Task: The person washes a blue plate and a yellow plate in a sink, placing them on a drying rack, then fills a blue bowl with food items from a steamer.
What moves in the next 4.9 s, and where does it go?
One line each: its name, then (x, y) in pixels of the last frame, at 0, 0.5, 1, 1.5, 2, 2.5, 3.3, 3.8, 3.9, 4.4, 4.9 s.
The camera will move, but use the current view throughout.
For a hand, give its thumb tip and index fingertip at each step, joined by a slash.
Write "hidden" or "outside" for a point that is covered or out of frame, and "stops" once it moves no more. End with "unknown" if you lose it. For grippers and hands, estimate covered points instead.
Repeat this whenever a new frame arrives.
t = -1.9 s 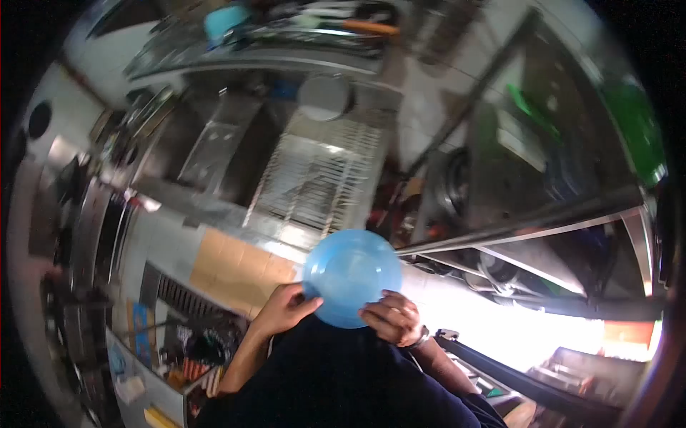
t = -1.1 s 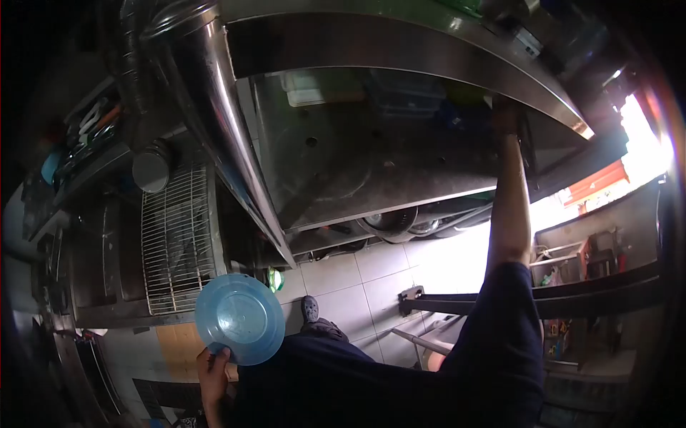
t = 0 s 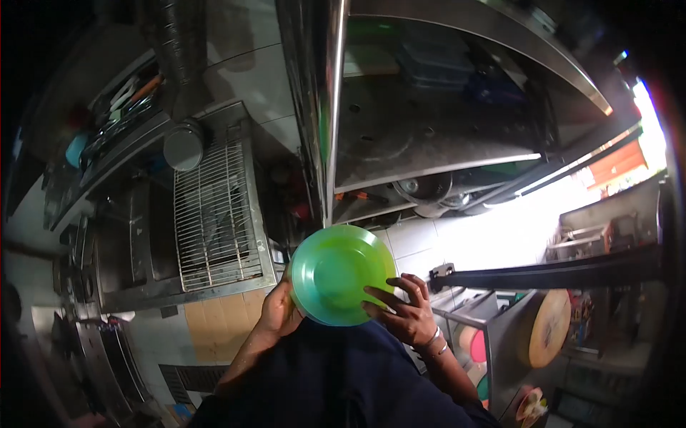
translucent blue plate: (337, 280) (319, 305) (319, 332) (404, 382) outside outside outside outside outside outside outside
translucent yellow plate: (344, 274) (332, 296) (333, 321) (392, 370) outside outside outside outside stops
left hand: (299, 283)/(307, 261) (294, 303)/(304, 275) (299, 342)/(308, 309) (378, 394)/(400, 366) outside outside outside outside outside outside outside
right hand: (382, 310)/(371, 304) (363, 347)/(347, 328) (359, 337)/(376, 332) (420, 392)/(432, 390) outside outside outside outside outside outside outside

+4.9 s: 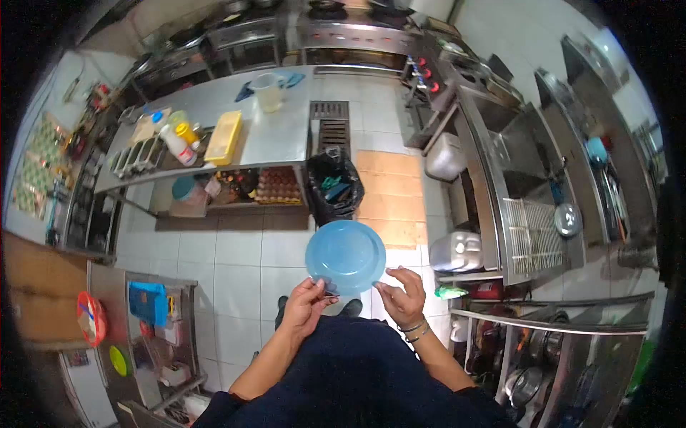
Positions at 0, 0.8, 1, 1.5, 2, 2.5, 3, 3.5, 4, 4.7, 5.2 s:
translucent blue plate: (345, 258) (423, 124) (431, 110) (451, 109) (491, 100) (495, 98) (484, 80) (498, 86) (533, 129) (526, 147) (533, 148)
left hand: (319, 280)/(327, 278) (416, 133)/(413, 126) (422, 112)/(419, 107) (445, 104)/(441, 104) (488, 96)/(485, 95) (492, 94)/(491, 96) (480, 75)/(479, 78) (493, 80)/(494, 84) (532, 127)/(534, 129) (531, 143)/(531, 146) (535, 135)/(532, 140)
right hand: (381, 284)/(386, 283) (446, 262)/(445, 269) (471, 210)/(470, 219) (571, 161)/(572, 172) (558, 177)/(554, 184) (558, 187)/(556, 194) (517, 90)/(519, 87) (526, 99)/(527, 102) (527, 138)/(525, 140) (537, 146)/(536, 149) (534, 131)/(532, 134)

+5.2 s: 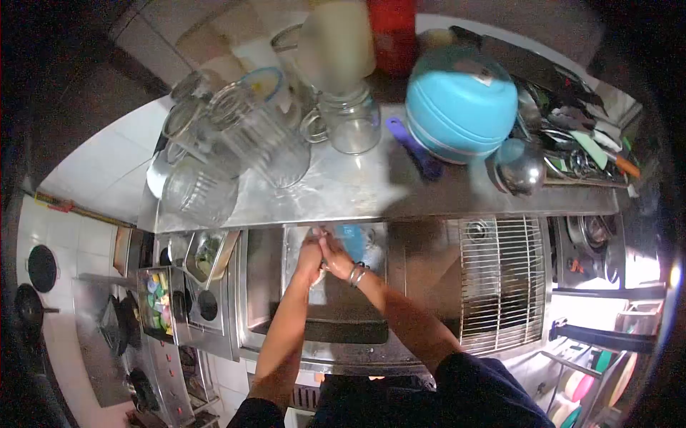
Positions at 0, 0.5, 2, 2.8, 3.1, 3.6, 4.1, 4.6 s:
translucent blue plate: (349, 241) (309, 263) (270, 290) (300, 263) (329, 240) (317, 243) (324, 253) (351, 241)
yellow dish sponge: hidden (314, 255) (287, 292) hidden hidden hidden hidden hidden
left hand: (319, 229)/(324, 228) (291, 252)/(304, 252) (254, 294)/(259, 288) (275, 266)/(280, 263) (315, 228)/(306, 223) (318, 225)/(329, 223) (294, 234)/(302, 234) (326, 230)/(326, 218)
right hand: (317, 247)/(315, 234) (309, 262)/(311, 241) (290, 291)/(281, 287) (331, 238)/(333, 225) (345, 229)/(345, 223) (321, 230)/(320, 219) (328, 220)/(330, 215) (361, 265)/(364, 247)

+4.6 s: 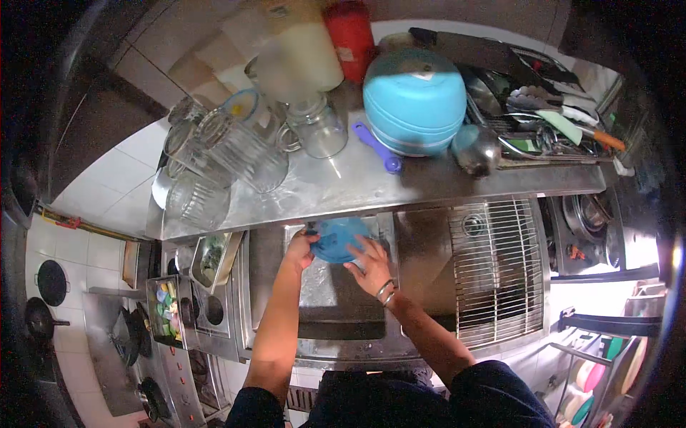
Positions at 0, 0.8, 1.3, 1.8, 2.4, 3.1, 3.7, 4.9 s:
translucent blue plate: (341, 240) (371, 243) (484, 284) (485, 295) hidden hidden hidden (483, 293)
left hand: (318, 231)/(318, 220) (348, 234)/(351, 224) (469, 287)/(487, 271) (476, 315)/(489, 298) (517, 406)/(532, 397) (545, 406)/(547, 398) outside unknown
right hand: (350, 261)/(351, 244) (407, 264)/(395, 250) (513, 357)/(528, 343) outside outside outside outside unknown

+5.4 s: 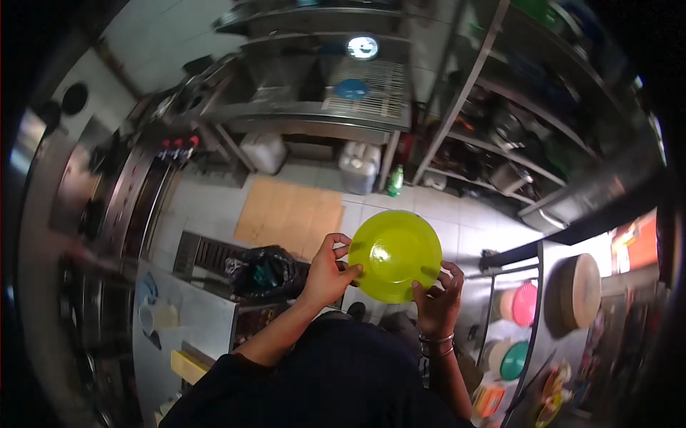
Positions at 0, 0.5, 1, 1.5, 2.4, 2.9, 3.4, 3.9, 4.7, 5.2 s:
translucent yellow plate: (394, 256) (322, 193) (284, 129) (250, 123) (225, 114) (230, 121) (259, 84) (262, 87) (254, 75) (261, 67)
translucent blue plate: hidden (287, 154) (268, 101) (289, 93) stops
yellow dish sponge: hidden hidden hidden (218, 41) (203, 50) (220, 54) (238, 58) hidden hidden hidden
left hand: (360, 265)/(350, 241) (278, 184)/(275, 175) (253, 115)/(257, 116) (225, 100)/(228, 99) (199, 93)/(198, 93) (202, 97)/(203, 99) (238, 70)/(245, 74) (245, 66)/(252, 71) (249, 54)/(251, 56) (253, 54)/(257, 58)
right hand: (418, 283)/(444, 261) (328, 176)/(330, 162) (291, 92)/(285, 85) (302, 91)/(304, 83) (220, 58)/(219, 54) (229, 57)/(231, 56) (245, 78)/(250, 74) (251, 72)/(257, 66) (259, 63)/(267, 60) (252, 63)/(260, 55)

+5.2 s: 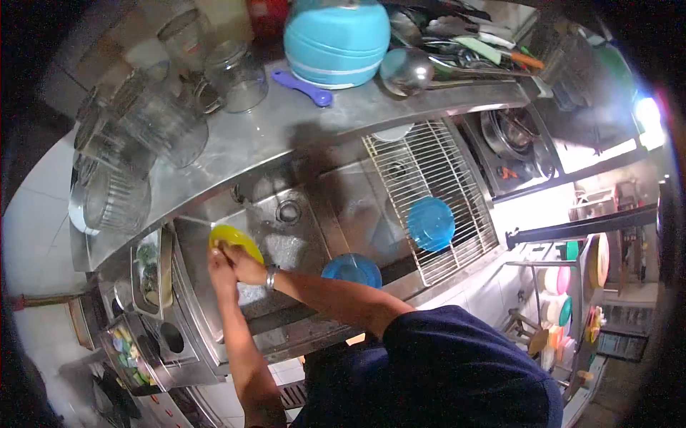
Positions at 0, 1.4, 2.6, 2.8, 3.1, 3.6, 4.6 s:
translucent yellow plate: (237, 246) (273, 229) (272, 206) (277, 205) (273, 207) (272, 221) (269, 210)
yellow dish sponge: hidden hidden (309, 191) (312, 219) (386, 236) (396, 254) (405, 254)
left hand: (215, 247)/(221, 241) (239, 229)/(253, 216) (252, 197)/(254, 199) (258, 199)/(261, 194) (253, 204)/(255, 197) (255, 206)/(257, 201) (262, 202)/(261, 192)
right hand: (225, 259)/(222, 232) (250, 250)/(241, 239) (286, 198)/(283, 196) (301, 225)/(294, 216) (375, 242)/(375, 231) (390, 261)/(388, 249) (390, 264)/(391, 249)

